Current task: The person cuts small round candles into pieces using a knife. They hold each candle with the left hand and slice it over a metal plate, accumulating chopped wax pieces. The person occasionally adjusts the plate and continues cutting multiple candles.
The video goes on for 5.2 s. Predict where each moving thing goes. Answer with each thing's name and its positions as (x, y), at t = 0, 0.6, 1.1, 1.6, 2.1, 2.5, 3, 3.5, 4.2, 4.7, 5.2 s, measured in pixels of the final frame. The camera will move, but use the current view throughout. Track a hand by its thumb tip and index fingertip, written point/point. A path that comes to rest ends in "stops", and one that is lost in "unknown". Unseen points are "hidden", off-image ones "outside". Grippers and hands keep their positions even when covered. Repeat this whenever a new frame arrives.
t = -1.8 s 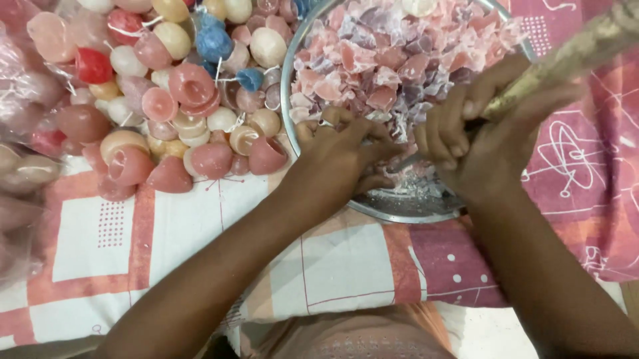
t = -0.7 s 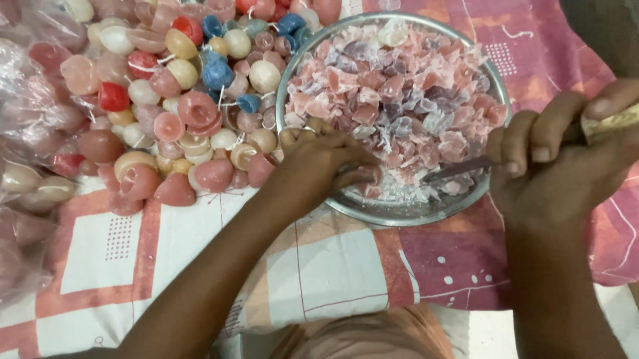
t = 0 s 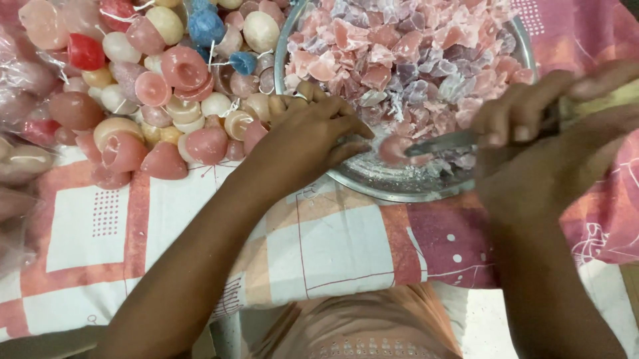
knife with pale yellow handle: (544, 120) (583, 142) (517, 132) (488, 115) (486, 104) (487, 113) (501, 129) (530, 151) (498, 172) (491, 242) (482, 247)
broken pink candle piece: (395, 150) (380, 147) (369, 146) (371, 147) (374, 148) (376, 148) (376, 157) (370, 154) stops
left hand: (366, 151)/(370, 133) (379, 162)/(361, 142) (374, 155)/(354, 140) (398, 155)/(402, 134) (393, 160)/(396, 141) (365, 160)/(372, 134) (379, 173)/(380, 143) (379, 166)/(379, 131) (378, 168)/(374, 136) stops
right hand: (635, 126)/(542, 134) outside/(566, 169) (605, 159)/(535, 114) (544, 138)/(475, 105) (511, 127)/(454, 114) (548, 105)/(492, 108) (572, 132)/(509, 123) (599, 172)/(544, 134) (552, 203)/(475, 164) (524, 264)/(462, 239) (501, 260)/(476, 251)

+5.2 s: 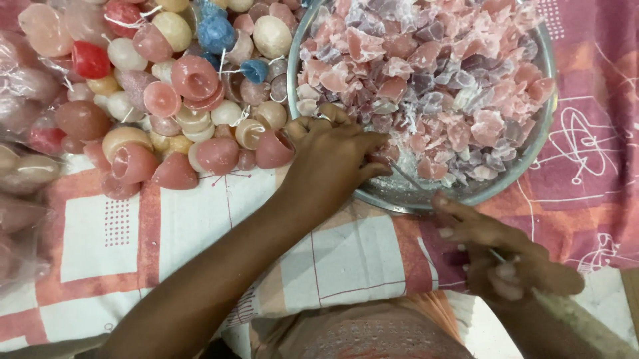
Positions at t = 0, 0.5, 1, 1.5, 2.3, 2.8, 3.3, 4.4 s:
knife with pale yellow handle: (499, 259) (606, 172) (609, 189) (618, 176) (521, 208) (564, 202) (542, 169) (412, 185)
broken pink candle piece: (383, 155) (397, 160) (396, 159) (384, 155) (381, 142) (388, 143) (386, 145) hidden
left hand: (386, 176)/(384, 140) (404, 176)/(397, 140) (424, 171)/(370, 148) (391, 112)/(366, 103) (390, 162)/(368, 136) (388, 149)/(376, 127) (383, 154)/(385, 128) (365, 160)/(378, 119)
right hand: (520, 274)/(493, 264) outside/(585, 183) outside/(599, 182) outside/(596, 187) (547, 222)/(534, 185) (581, 202)/(549, 173) (566, 183)/(539, 168) (414, 181)/(403, 173)

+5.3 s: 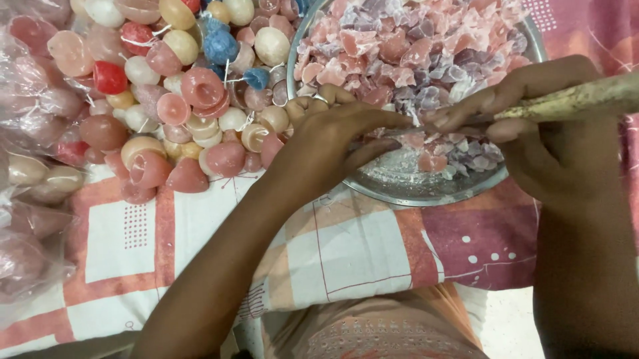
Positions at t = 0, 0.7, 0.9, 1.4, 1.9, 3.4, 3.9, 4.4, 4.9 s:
knife with pale yellow handle: (504, 115) (489, 103) (492, 99) (474, 87) (497, 84) (552, 147) (608, 133) (628, 172) (616, 145)
broken pink candle piece: (387, 136) (373, 138) (372, 140) (385, 133) (401, 133) (393, 133) hidden hidden hidden
left hand: (397, 153)/(405, 122) (380, 157)/(381, 113) (380, 161)/(376, 120) (390, 141)/(381, 127) (402, 146)/(385, 138) (380, 146)/(378, 113) (363, 115)/(350, 63) (415, 122)/(392, 44) (396, 99)/(399, 73)
right hand: (498, 120)/(498, 97) (474, 117)/(470, 125) (485, 118)/(471, 123) (461, 117)/(446, 114) (615, 87)/(499, 71) outside/(574, 135) outside outside outside

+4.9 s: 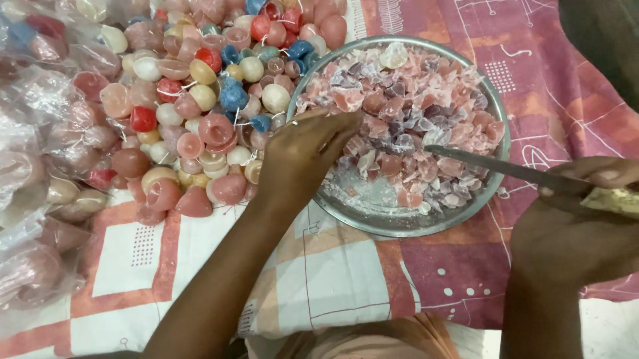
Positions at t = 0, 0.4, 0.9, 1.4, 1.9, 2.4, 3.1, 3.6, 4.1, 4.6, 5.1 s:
knife with pale yellow handle: (569, 186) (504, 191) (452, 205) (400, 177) (366, 205) (364, 209) (358, 216) (500, 212) (449, 241) (587, 244) (517, 173)
dusty pink round candle: (194, 202) (194, 202) (194, 202) (194, 202) (194, 202) (194, 202) (194, 202) (194, 202) (190, 216) (359, 217) (363, 211)
left hand: (354, 135)/(353, 115) (321, 150)/(330, 133) (336, 167)/(339, 152) (345, 184)/(359, 173) (352, 221)/(366, 209) unknown
right hand: outside/(598, 210) (591, 243)/(550, 203) (466, 254)/(495, 257) (386, 221)/(396, 216) (423, 278)/(407, 261) outside (468, 281)/(461, 281) (517, 257)/(491, 244) (539, 245)/(490, 241) (602, 268)/(574, 261) (568, 167)/(581, 150)

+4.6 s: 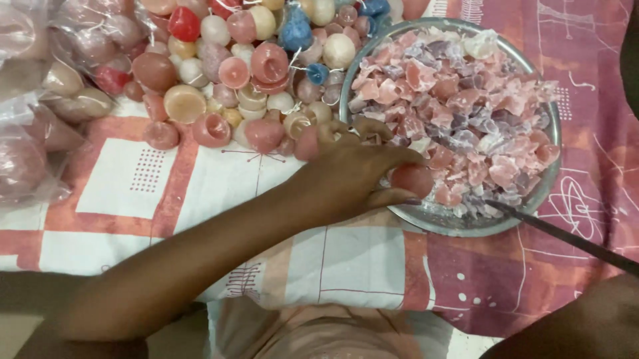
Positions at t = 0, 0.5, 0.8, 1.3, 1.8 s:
knife with pale yellow handle: (599, 254) (588, 174) outside (598, 203) (600, 211)
left hand: (408, 204)/(413, 162) (404, 195)/(410, 157) (408, 198)/(423, 160) (408, 186)/(424, 157) (401, 191)/(421, 153)
right hand: (608, 276)/(580, 267) outside outside outside outside/(638, 211)

